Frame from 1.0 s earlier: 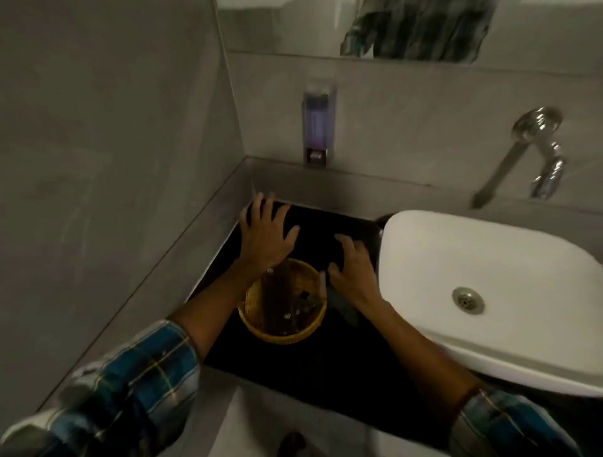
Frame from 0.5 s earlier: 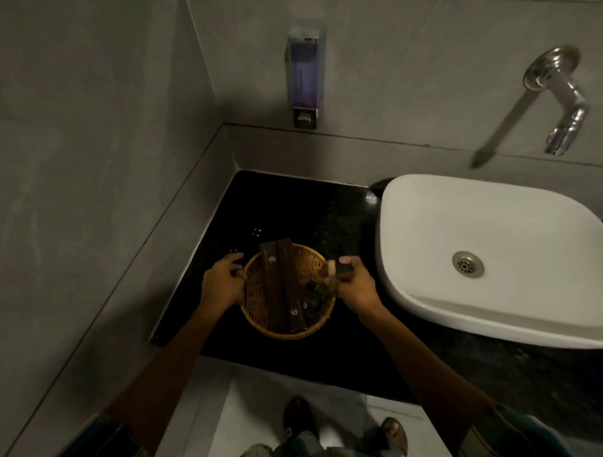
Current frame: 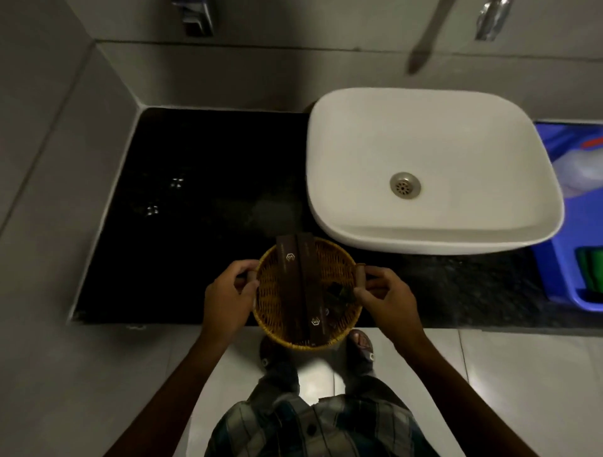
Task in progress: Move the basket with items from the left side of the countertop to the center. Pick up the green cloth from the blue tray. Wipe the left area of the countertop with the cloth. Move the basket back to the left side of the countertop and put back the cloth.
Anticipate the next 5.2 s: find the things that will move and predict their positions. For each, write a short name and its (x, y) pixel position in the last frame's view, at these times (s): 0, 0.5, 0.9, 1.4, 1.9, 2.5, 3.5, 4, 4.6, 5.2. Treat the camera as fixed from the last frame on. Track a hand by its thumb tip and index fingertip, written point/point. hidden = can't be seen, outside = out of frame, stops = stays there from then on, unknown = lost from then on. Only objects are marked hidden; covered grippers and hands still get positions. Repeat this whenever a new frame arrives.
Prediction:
round wicker basket with items: (306, 293) (300, 285) (300, 285) (300, 285) (300, 285) (300, 285) (300, 285) (300, 285) (300, 285) (318, 299)
folded green cloth: (592, 270) (592, 270) (578, 271) (591, 245) (262, 232) (165, 263) (161, 174) (167, 189) (207, 145) (205, 146)
left hand: (253, 280)/(254, 261) (495, 249)/(510, 229) outside outside (229, 220)/(206, 195) (181, 260)/(154, 239) (185, 170)/(169, 150) (187, 190)/(172, 172) (228, 153)/(221, 140) (263, 291)/(259, 259)
right hand: (355, 291)/(362, 270) (584, 258)/(586, 261) outside outside (255, 228)/(260, 211) (233, 207)/(253, 172) (244, 221)/(256, 173) (245, 223)/(255, 174) (233, 210)/(260, 170) (345, 282)/(356, 281)

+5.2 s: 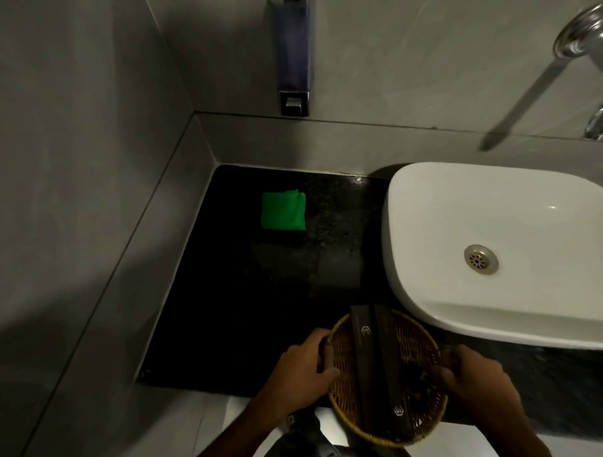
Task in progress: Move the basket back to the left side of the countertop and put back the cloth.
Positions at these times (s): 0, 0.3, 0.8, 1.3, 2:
round wicker basket with items: (386, 377) (321, 345) (274, 296) stops
folded green cloth: (284, 211) (284, 211) (284, 211) (296, 200) outside
left hand: (342, 372)/(336, 333) (266, 319)/(261, 294) (247, 235)/(236, 228) (302, 197)/(291, 195) outside
right hand: (434, 371)/(444, 369) (369, 340)/(372, 331) (324, 292)/(333, 281) (402, 306)/(407, 294) outside

